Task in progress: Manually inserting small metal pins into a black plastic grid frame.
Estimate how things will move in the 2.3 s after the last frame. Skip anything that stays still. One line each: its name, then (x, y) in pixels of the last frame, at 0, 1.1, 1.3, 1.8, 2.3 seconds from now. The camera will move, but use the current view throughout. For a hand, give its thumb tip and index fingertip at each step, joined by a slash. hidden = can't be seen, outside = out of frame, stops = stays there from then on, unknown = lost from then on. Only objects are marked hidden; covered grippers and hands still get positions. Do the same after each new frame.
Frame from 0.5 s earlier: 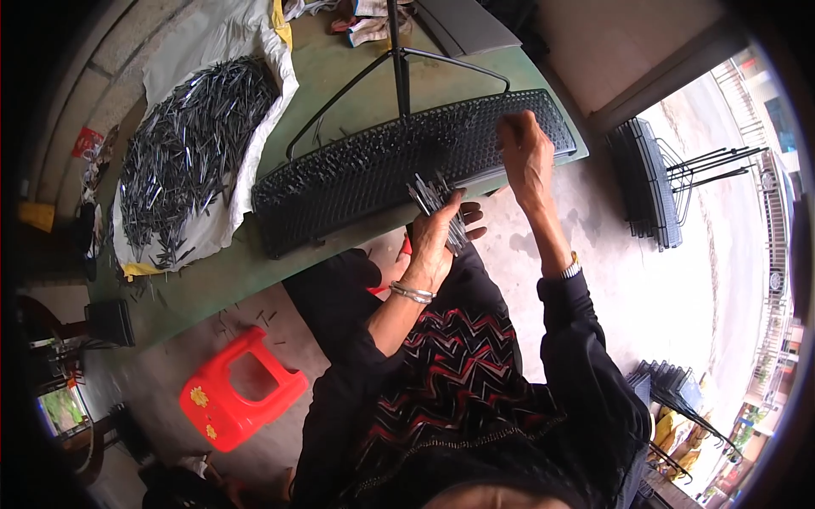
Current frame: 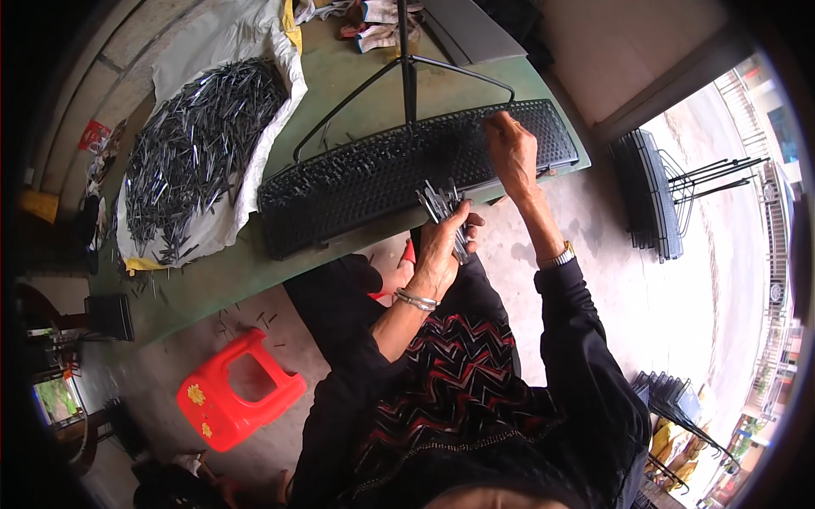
right hand: (489, 125)/(488, 122) (522, 104)/(522, 104) (516, 95)/(515, 96) stops

